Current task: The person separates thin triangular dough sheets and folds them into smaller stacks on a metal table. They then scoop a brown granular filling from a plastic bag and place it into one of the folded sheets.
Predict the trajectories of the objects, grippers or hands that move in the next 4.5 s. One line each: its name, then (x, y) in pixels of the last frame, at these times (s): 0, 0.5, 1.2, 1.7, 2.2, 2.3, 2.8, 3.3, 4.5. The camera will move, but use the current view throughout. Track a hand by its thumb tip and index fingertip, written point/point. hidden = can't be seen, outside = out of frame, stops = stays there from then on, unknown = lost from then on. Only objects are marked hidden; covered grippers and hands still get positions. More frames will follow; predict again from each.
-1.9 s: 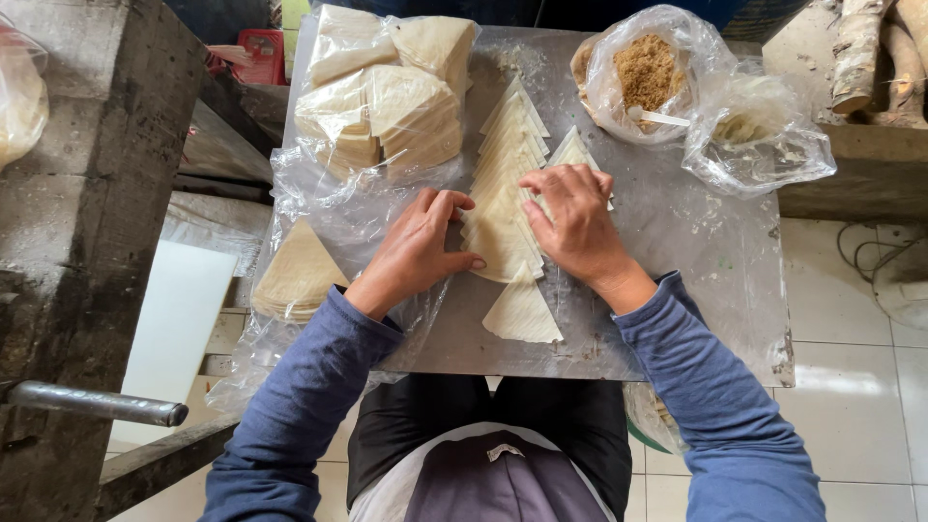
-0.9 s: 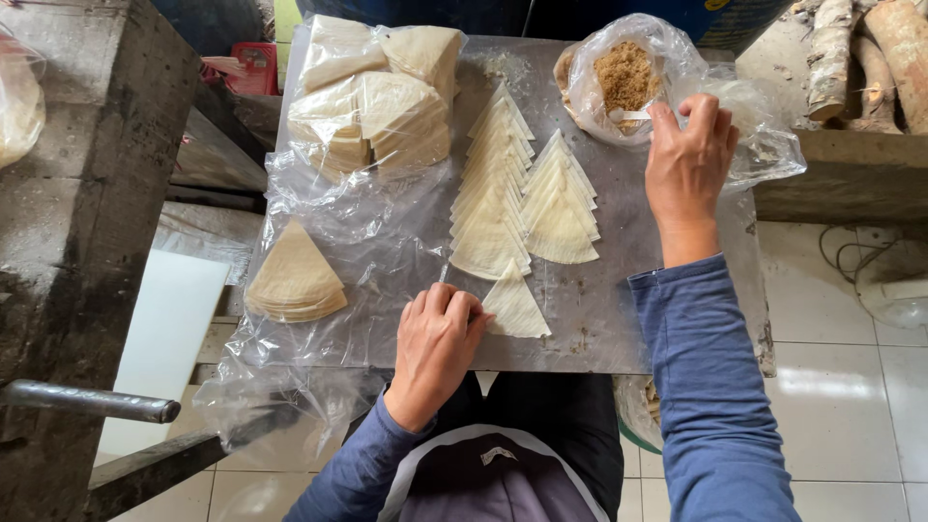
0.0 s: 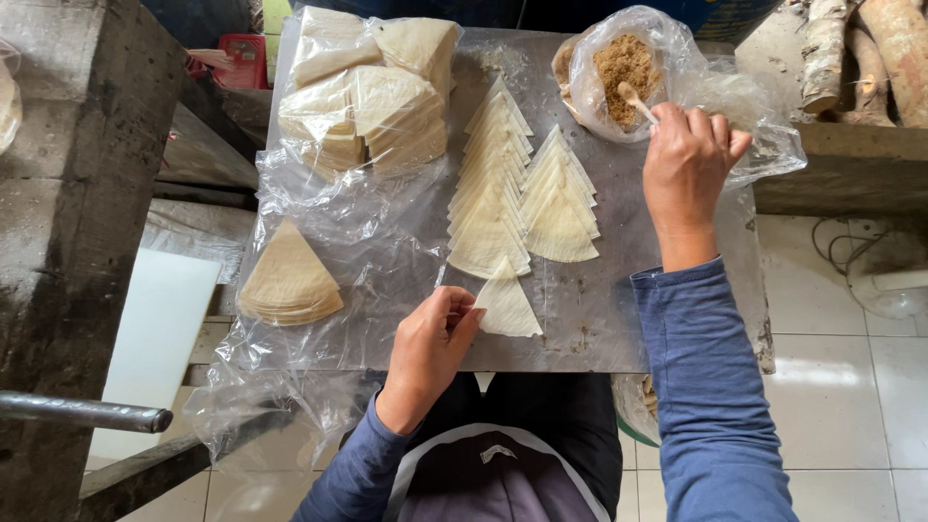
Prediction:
small white plastic spoon: (639, 104) (629, 124) (633, 118) (622, 173) (522, 307) (516, 310) (509, 314) (543, 285) (616, 130)
right hand: (655, 129)/(657, 119) (641, 129)/(640, 128) (653, 125)/(650, 124) (651, 187)/(649, 176) (550, 308)/(549, 303) (545, 310)/(544, 304) (550, 316)/(537, 310) (574, 298)/(577, 291) (542, 340)/(539, 319)

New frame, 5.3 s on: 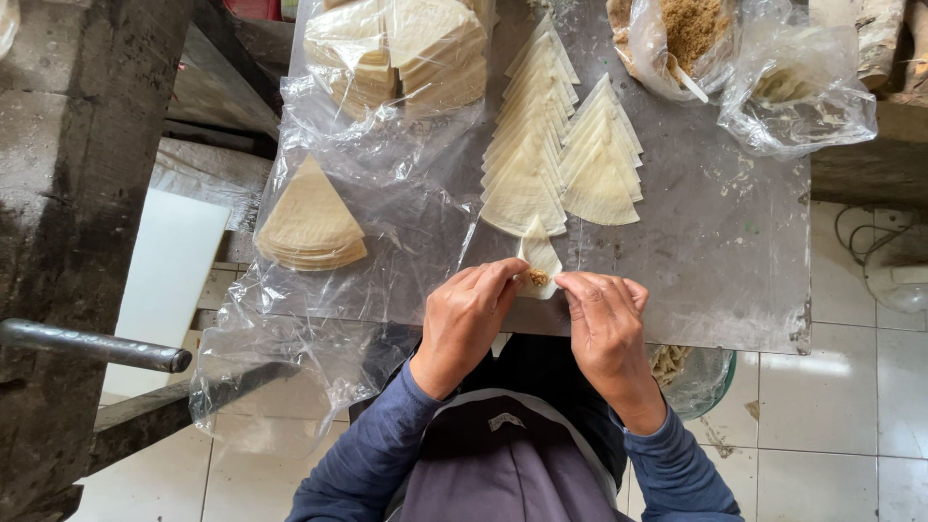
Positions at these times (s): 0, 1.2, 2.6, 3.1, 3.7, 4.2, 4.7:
thin triangular dough sheet: (536, 267) (536, 254) (535, 246) (536, 270) stops
left hand: (517, 281)/(520, 264) (509, 301)/(529, 269) (520, 272)/(522, 262) (521, 291)/(519, 283) (527, 289)/(517, 279) (521, 280)/(514, 274) (518, 273)/(518, 267)
right hand: (565, 294)/(561, 277) (545, 291)/(539, 274) (541, 277)/(535, 262) (536, 301)/(541, 279) (536, 297)/(533, 282) (536, 294)/(536, 281) (539, 286)/(541, 274)

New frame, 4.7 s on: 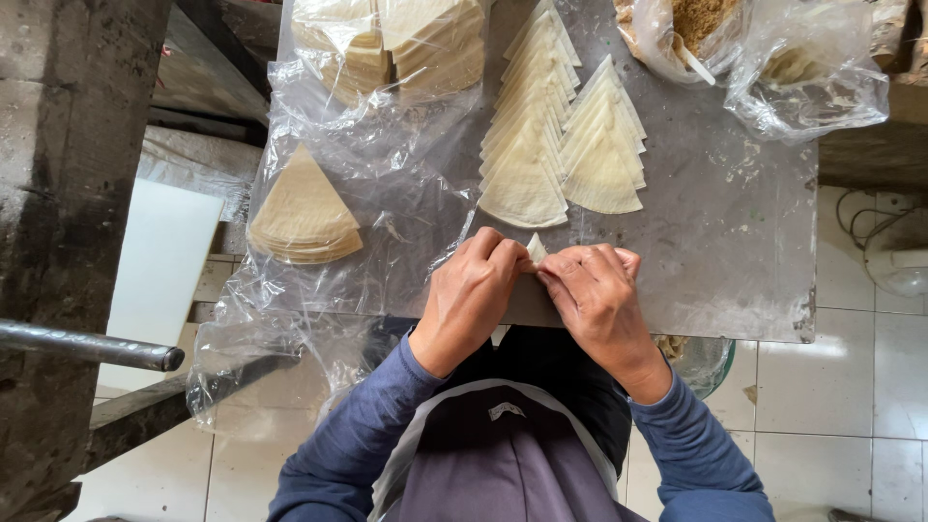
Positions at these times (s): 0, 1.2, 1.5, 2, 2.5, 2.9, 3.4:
thin triangular dough sheet: (535, 255) (542, 254) (542, 249) (840, 339) hidden hidden hidden
thin triangular dough sheet: (522, 193) (522, 193) (522, 193) (522, 193) (522, 193) (521, 174) (578, 116)
left hand: (519, 263)/(519, 257) (510, 268)/(526, 240) (520, 267)/(526, 234) (491, 222)/(491, 194) (492, 208)/(487, 200) (497, 206)/(491, 201) (506, 211)/(499, 188)
right hand: (541, 276)/(543, 264) (539, 275)/(548, 223) (543, 257)/(547, 240) (831, 351)/(856, 348) (916, 337)/outside (520, 224)/(519, 192) (596, 110)/(594, 108)

